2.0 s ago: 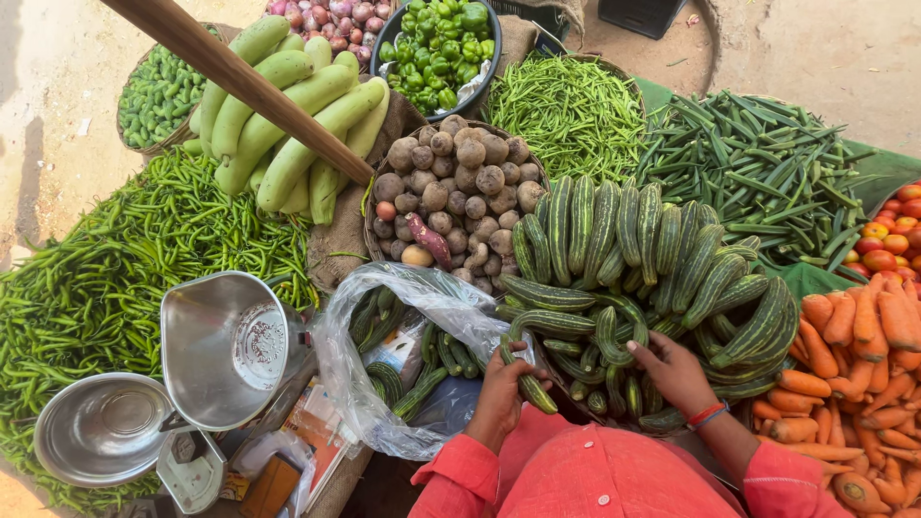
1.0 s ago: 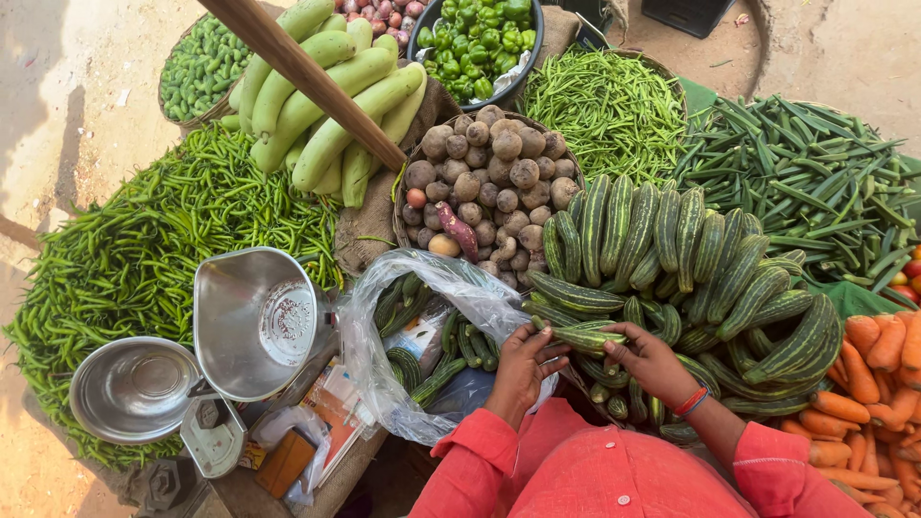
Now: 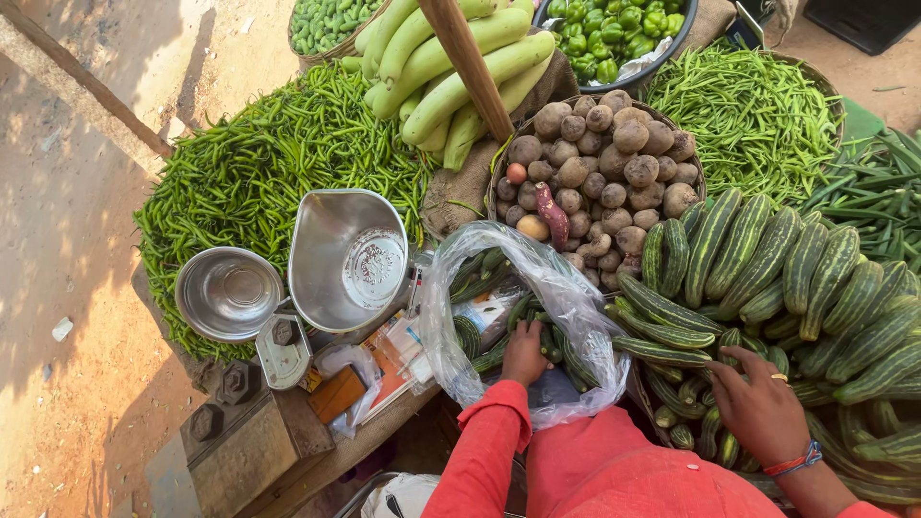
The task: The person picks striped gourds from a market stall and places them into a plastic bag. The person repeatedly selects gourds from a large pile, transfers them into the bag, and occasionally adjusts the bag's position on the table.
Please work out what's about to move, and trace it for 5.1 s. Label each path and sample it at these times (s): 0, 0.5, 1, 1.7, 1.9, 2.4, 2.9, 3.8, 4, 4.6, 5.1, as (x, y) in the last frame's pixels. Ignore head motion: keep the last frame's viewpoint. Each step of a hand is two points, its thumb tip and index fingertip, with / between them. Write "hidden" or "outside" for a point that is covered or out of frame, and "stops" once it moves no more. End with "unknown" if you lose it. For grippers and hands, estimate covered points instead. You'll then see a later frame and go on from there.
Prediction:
long curved striped gourd: hidden hidden hidden (532, 327) (538, 319) (674, 325) (717, 330) (774, 322) (808, 327) (825, 349) (844, 396)
bent striped gourd: hidden hidden hidden hidden hidden (646, 353) (642, 348) (725, 393) (731, 393) (691, 351) (669, 342)
left hand: (556, 365)/(544, 319) (553, 347)/(549, 317) (544, 322)/(544, 305) (511, 321)/(504, 306) (491, 310)/(487, 294) (620, 321)/(622, 306) (611, 314)/(606, 286) (662, 382)/(666, 366) (660, 379)/(667, 345) (636, 349)/(635, 336) (633, 321)/(634, 298)
right hand: (712, 383)/(712, 365) (675, 363)/(674, 350) (658, 373)/(664, 361) (666, 367)/(670, 354) (665, 375)/(656, 356) (730, 368)/(706, 333) (708, 356)/(704, 333) (743, 332)/(731, 326) (762, 343)/(772, 331) (782, 370)/(792, 359) (800, 416)/(809, 397)

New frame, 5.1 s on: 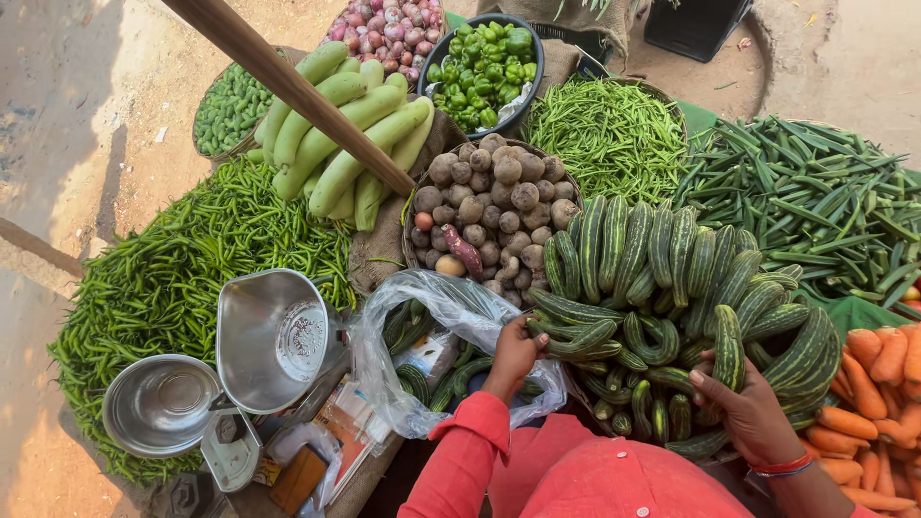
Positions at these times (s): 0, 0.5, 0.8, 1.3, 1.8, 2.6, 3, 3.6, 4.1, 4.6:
long curved striped gourd: (728, 348) (711, 356) (688, 370) (700, 364) (667, 335) stops
bent striped gourd: (583, 341) (584, 317) (578, 330) stops
curved striped gourd: hidden (582, 351) (597, 396) (596, 377) (582, 362) (575, 366) (590, 364) stops
left hand: (551, 330)/(548, 309) (558, 301)/(555, 279) (567, 379)/(565, 360) (570, 374)/(551, 357) (559, 361)/(552, 350) (550, 375)/(536, 355) (531, 369)/(511, 354) (481, 380)/(463, 362) (497, 386)/(511, 366) (494, 401)/(500, 381)
right hand: (699, 375)/(704, 357) (701, 387)/(693, 364) (684, 405)/(685, 377) (665, 397)/(638, 375) (613, 371)/(590, 353) (613, 371)/(585, 354) (614, 382)/(585, 367) (638, 396)/(618, 377) (631, 397)/(609, 381) (642, 399)/(631, 384)

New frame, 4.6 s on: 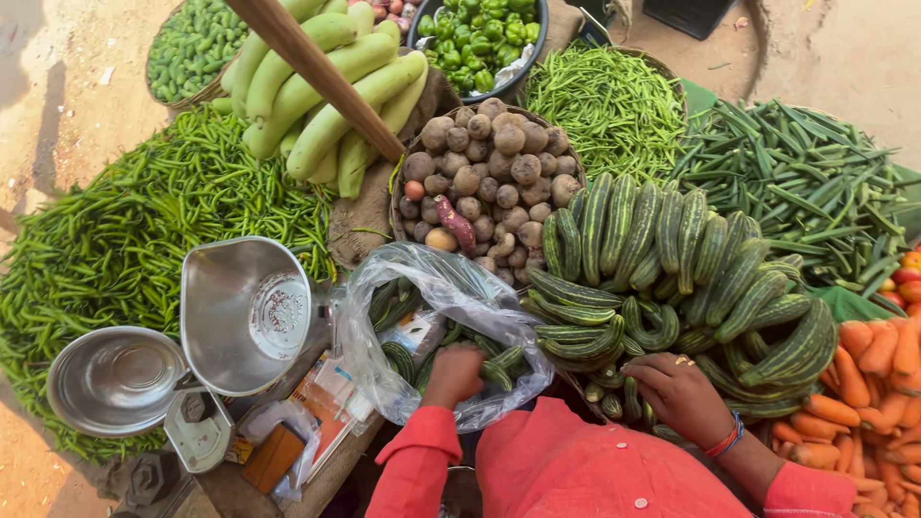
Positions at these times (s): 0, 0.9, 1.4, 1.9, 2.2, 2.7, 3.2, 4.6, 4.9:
small hooked striped gourd: (497, 373) (609, 384) (577, 367) (592, 377) (597, 376) (634, 380) (624, 382) hidden hidden
short thick striped gourd: (507, 357) (663, 377) (685, 414) (684, 408) (685, 404) stops
left hand: (481, 381)/(488, 360) (617, 389)/(620, 372) (577, 378)/(575, 364) (595, 392)/(589, 373) (600, 391)/(592, 372) (616, 388)/(614, 369) (524, 365)/(528, 358) (513, 379)/(511, 350) (513, 380)/(506, 336)
right hand: (637, 384)/(626, 370) (661, 414)/(666, 387) (684, 442)/(692, 416) (680, 423)/(703, 410) (681, 421)/(706, 408) (621, 409)/(636, 378) (610, 391)/(631, 371) (584, 375)/(558, 351) (594, 362)/(573, 341)

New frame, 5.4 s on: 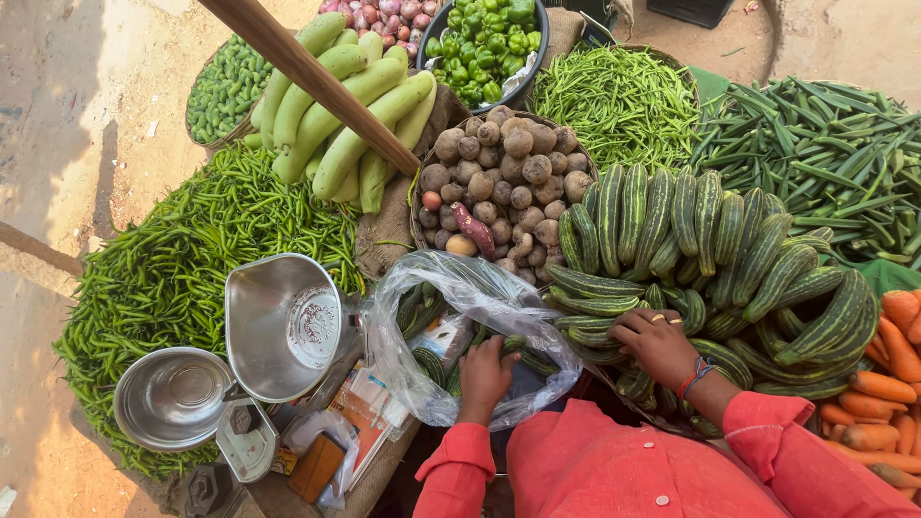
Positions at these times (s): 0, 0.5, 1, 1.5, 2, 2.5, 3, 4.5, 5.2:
striped green gourd: (527, 355) (569, 370) (582, 350) (571, 350) (624, 358) (693, 373) (686, 387) (681, 393) (681, 393)
left hand: (521, 356)/(505, 343) (561, 329)/(572, 329) (565, 322)/(565, 315) (550, 326)/(558, 322) (595, 348)/(589, 333) (662, 385)/(662, 395) (564, 372)/(570, 366) (562, 367)/(535, 336) (472, 343)/(466, 339)
right hand: (619, 350)/(607, 331) (619, 345)/(604, 322) (630, 339)/(615, 319) (643, 341)/(632, 323) (653, 404)/(642, 358) (701, 381)/(699, 351) (680, 392)/(700, 376) (719, 391)/(721, 380) (692, 383)/(693, 370)

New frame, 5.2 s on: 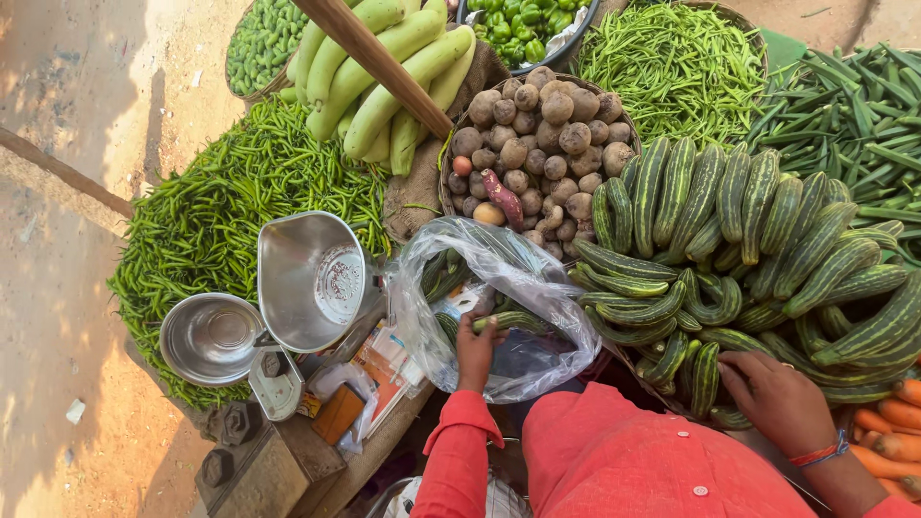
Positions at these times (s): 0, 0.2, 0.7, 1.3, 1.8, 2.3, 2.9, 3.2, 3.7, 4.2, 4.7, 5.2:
long pale-striped gourd: (515, 322) (519, 320) (663, 319) (703, 359) (663, 339) (672, 334) stops
dark striped gourd: hidden hidden hidden hidden hidden hidden hidden hidden hidden (514, 318) (522, 330) (663, 338)
left hand: (495, 312)/(488, 308) (465, 299)/(479, 300) (608, 303)/(619, 284) (640, 400)/(647, 381) (622, 359)/(618, 346) (639, 358)/(630, 346) (531, 316)/(531, 310) (570, 360)/(577, 336) (569, 356)/(573, 345) (537, 299)/(511, 305) (524, 333)/(517, 319) (602, 368)/(597, 357)
right hand: (720, 372)/(723, 360) (708, 367)/(711, 354) (705, 368)/(698, 331) (737, 352)/(750, 317) (686, 333)/(700, 298) (697, 346)/(701, 319) (724, 361)/(726, 347) (733, 365)/(736, 351) (738, 368)/(738, 354) (743, 368)/(743, 354) (732, 371)/(733, 354) (703, 359)/(688, 336)

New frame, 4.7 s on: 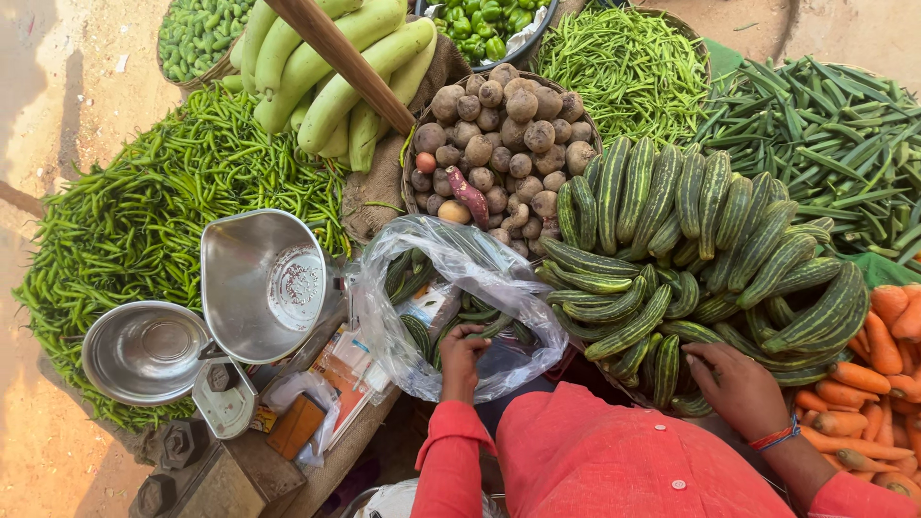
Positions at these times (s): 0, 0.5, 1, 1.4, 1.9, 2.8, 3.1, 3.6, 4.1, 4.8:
dark striped gourd: (489, 329) (630, 333) (656, 347) (656, 347) (676, 344) (660, 349) stops
left hand: (490, 332)/(482, 319) (568, 365)/(563, 355) (617, 372)/(612, 365) (565, 349)/(564, 345) (538, 346)/(538, 341) (475, 332)/(479, 323) (476, 321)/(477, 306) (498, 310)/(493, 305) (476, 260)/(468, 285) (482, 275)/(499, 269)
right hand: (689, 362)/(688, 346) (663, 352)/(648, 330) (700, 363)/(711, 326) (674, 355)/(694, 323) (689, 336)/(699, 303) (684, 345)/(675, 318) (685, 352)/(679, 329) (705, 375)/(698, 354) (686, 383)/(660, 348) (683, 383)/(653, 352)

